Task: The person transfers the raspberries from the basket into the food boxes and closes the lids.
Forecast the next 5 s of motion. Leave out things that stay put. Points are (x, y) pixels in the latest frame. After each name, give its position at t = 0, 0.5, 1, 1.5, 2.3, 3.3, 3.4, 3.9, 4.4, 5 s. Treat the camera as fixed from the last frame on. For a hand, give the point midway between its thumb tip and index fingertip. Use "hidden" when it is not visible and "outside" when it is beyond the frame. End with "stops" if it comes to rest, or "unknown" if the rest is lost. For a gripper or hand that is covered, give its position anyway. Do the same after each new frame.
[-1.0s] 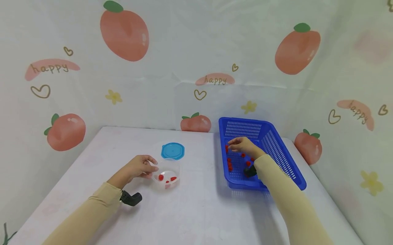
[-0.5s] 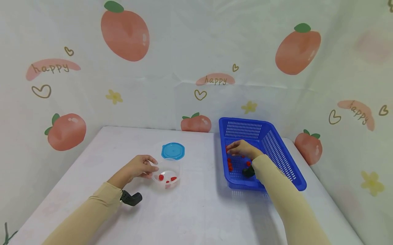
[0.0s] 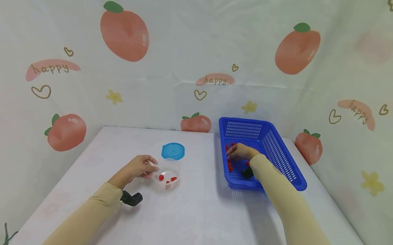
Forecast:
red raspberry: (229, 161) (229, 160) (230, 160) (231, 153) (233, 130) (192, 152) (188, 154) (180, 163) (177, 166) (177, 168)
right hand: (226, 158) (227, 161) (227, 162) (230, 153) (233, 128) (191, 151) (187, 154) (177, 163) (175, 166) (174, 167)

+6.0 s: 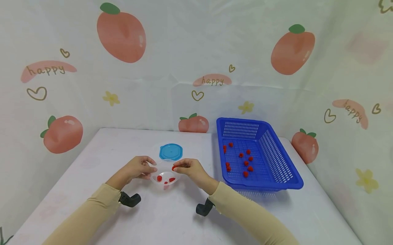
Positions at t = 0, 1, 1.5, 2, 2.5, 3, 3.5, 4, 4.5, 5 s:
red raspberry: (174, 168) (164, 181) stops
right hand: (172, 168) (172, 168) (172, 168) (172, 168) (175, 163) (196, 146) (229, 128) (230, 135) (226, 148) (225, 159)

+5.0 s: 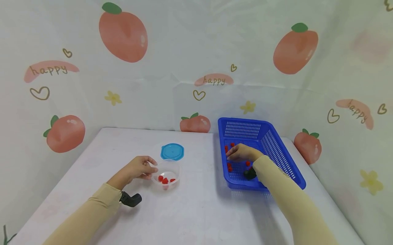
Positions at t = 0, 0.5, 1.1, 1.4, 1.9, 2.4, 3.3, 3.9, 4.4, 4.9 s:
red raspberry: (229, 165) (229, 165) (230, 164) (229, 159) (231, 142) (227, 132) (195, 143) (177, 165) stops
right hand: (226, 159) (227, 165) (227, 166) (228, 161) (229, 143) (225, 133) (193, 144) (174, 166) (172, 167) (172, 168)

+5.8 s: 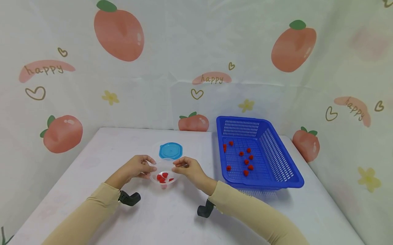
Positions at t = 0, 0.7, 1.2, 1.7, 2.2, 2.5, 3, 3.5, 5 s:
red raspberry: (228, 168) (228, 168) (228, 168) (228, 168) (228, 168) (228, 168) (228, 168) (228, 168) (229, 153)
right hand: (171, 168) (170, 167) (171, 167) (179, 156) (215, 134) (226, 135) (225, 146) (227, 162) (228, 155)

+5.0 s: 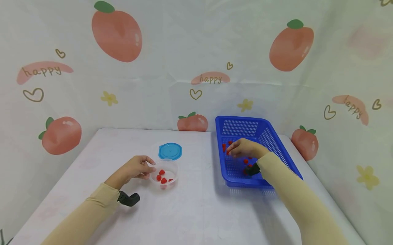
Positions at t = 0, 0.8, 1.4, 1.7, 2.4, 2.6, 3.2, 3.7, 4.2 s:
red raspberry: (228, 152) (218, 131) (195, 144) (187, 154) (176, 167) (175, 168) stops
right hand: (227, 154) (217, 132) (194, 145) (185, 155) (173, 167) (173, 169) stops

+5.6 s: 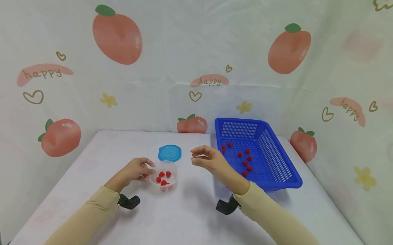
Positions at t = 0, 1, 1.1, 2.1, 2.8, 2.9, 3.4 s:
right hand: (190, 157) (236, 135) (239, 136) (249, 155) (249, 160) (249, 160) (249, 155)

